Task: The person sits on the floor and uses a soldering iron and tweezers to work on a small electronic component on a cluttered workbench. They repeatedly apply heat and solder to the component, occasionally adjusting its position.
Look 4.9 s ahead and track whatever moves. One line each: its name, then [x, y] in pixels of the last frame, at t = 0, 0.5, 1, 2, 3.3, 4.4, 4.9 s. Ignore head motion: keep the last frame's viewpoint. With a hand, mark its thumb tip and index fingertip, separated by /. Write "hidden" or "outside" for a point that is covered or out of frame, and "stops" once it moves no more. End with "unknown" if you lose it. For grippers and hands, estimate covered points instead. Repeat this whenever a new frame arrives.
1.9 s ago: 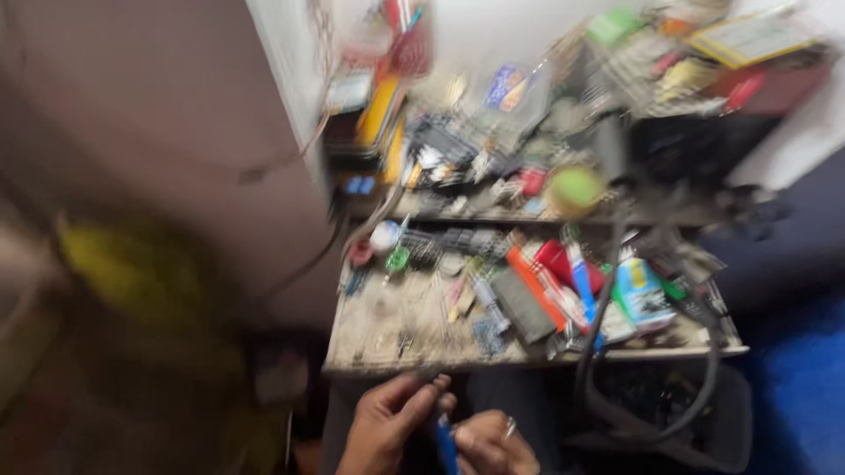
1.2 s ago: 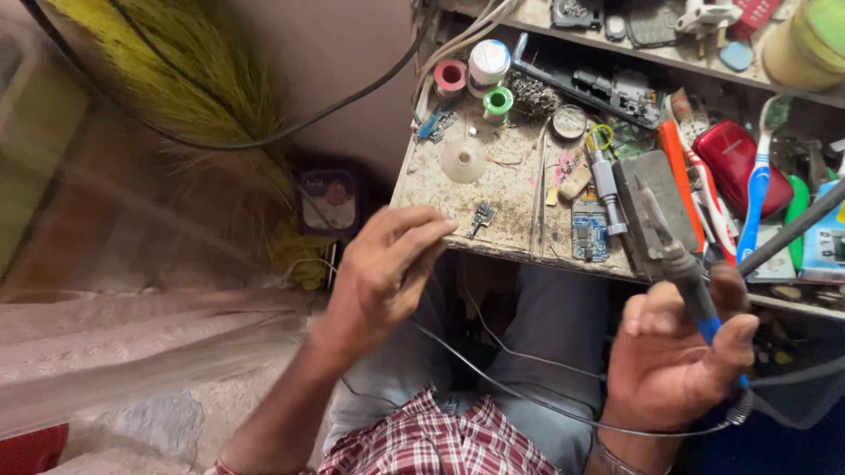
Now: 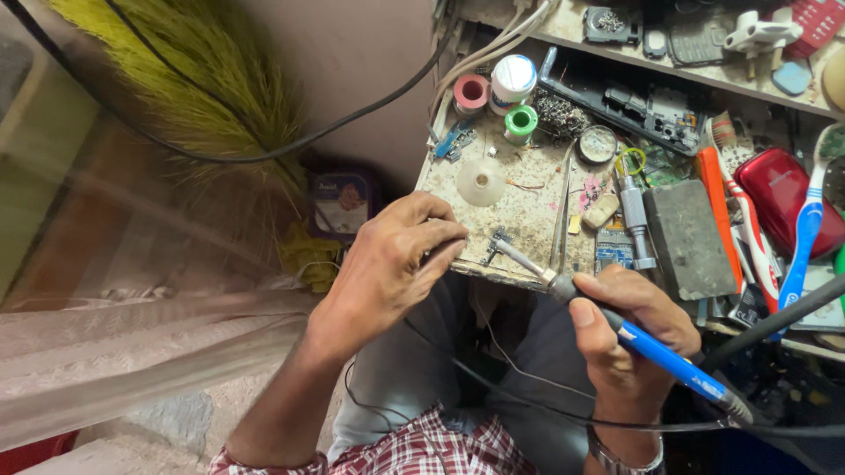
blue-handled soldering iron: [615, 326] [754, 368] [785, 396] [619, 314] [606, 310] stops
metal tweezers: [564, 206] [564, 206] [577, 199] [414, 219] stops
left hand: [459, 249]/[460, 231] [555, 249]/[527, 241] [587, 196]/[563, 201] [435, 224]/[427, 212] stops
right hand: [577, 299]/[583, 286] [754, 357]/[734, 337] [787, 387]/[759, 361] [574, 291]/[583, 269] [573, 285]/[577, 269] [567, 284]/[573, 270] [576, 282]/[578, 270]

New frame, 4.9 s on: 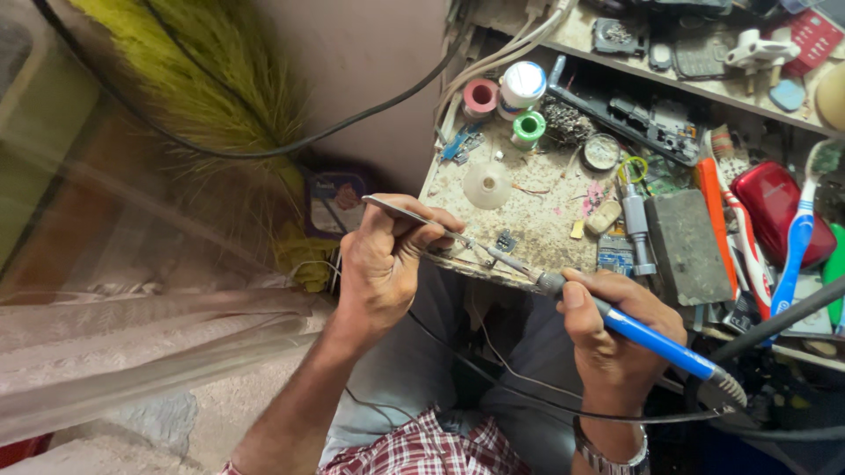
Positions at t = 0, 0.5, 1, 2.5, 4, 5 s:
blue-handled soldering iron: [603, 313] [631, 312] [657, 304] [643, 358] [600, 316] [602, 314]
right hand: [572, 283]/[574, 271] [608, 276]/[596, 273] [655, 267]/[627, 282] [608, 326]/[621, 310] [565, 285]/[572, 273] [569, 282]/[573, 271]

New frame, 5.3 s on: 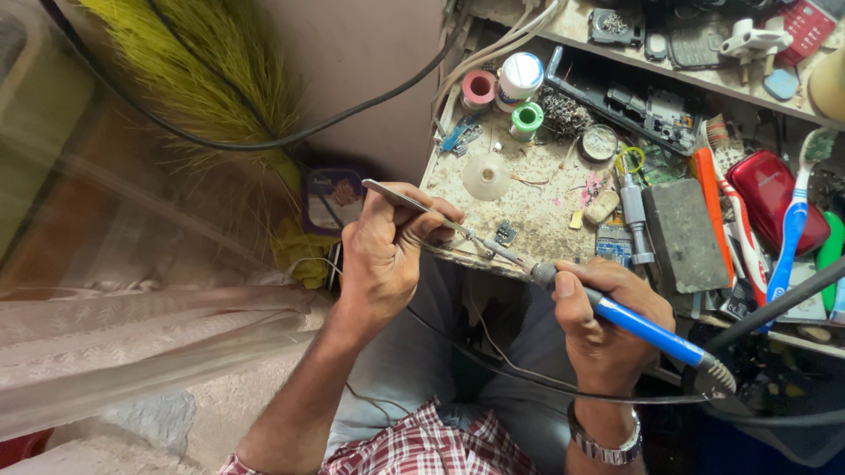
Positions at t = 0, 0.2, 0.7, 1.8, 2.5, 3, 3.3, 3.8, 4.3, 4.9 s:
blue-handled soldering iron: [598, 303] [599, 302] [598, 302] [602, 301] [607, 297] [618, 285] [620, 281] [616, 282] stops
right hand: [565, 272]/[569, 263] [566, 271]/[569, 263] [567, 272]/[570, 263] [568, 270]/[570, 266] [577, 266]/[578, 262] [584, 255]/[586, 251] [589, 251]/[589, 255] [584, 250]/[586, 257] stops

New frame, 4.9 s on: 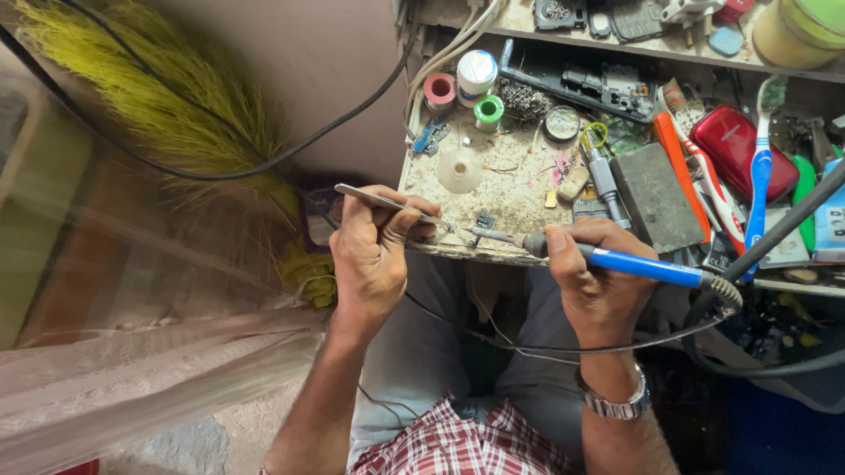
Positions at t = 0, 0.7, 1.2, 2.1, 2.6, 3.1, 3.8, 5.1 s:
right hand: [556, 230]/[561, 236] [548, 230]/[552, 233] stops

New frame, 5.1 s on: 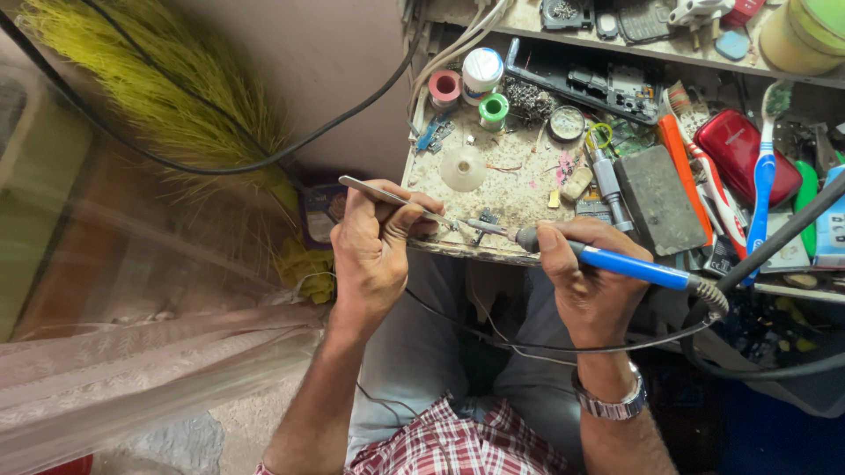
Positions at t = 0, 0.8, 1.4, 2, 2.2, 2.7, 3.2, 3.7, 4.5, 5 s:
blue-handled soldering iron: [584, 255] [586, 259] [585, 260] [582, 275] stops
right hand: [543, 229]/[550, 229] [552, 231]/[557, 236] [550, 233]/[556, 235] [543, 247]/[551, 242] [542, 250]/[551, 247] [544, 247]/[552, 246] [539, 247]/[549, 242] stops

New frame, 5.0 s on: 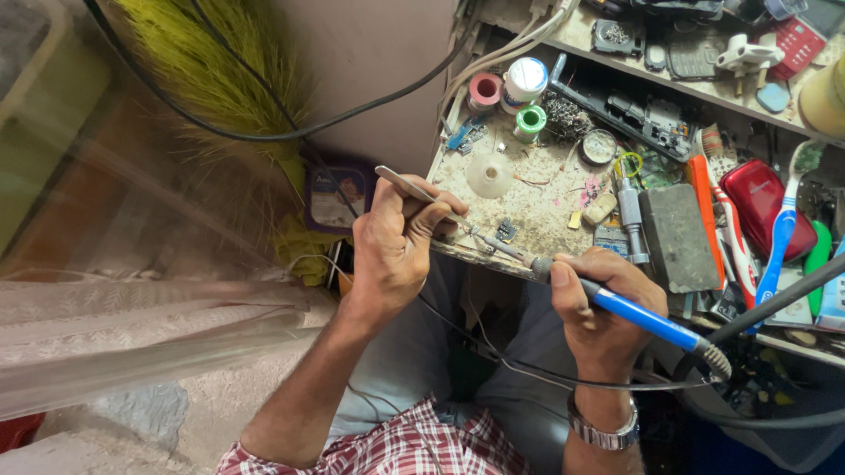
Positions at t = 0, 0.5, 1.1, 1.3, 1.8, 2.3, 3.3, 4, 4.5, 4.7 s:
blue-handled soldering iron: [597, 296] [597, 295] [603, 294] [612, 296] [608, 292] [604, 292] [602, 290] [612, 285] [614, 271] [614, 270]
right hand: [559, 261]/[567, 260] [559, 262]/[567, 260] [568, 260]/[577, 266] [576, 260]/[584, 269] [575, 259]/[581, 265] [568, 261]/[577, 262] [566, 256]/[575, 259] [579, 250]/[581, 259] [583, 238]/[581, 259] [582, 238]/[580, 258]

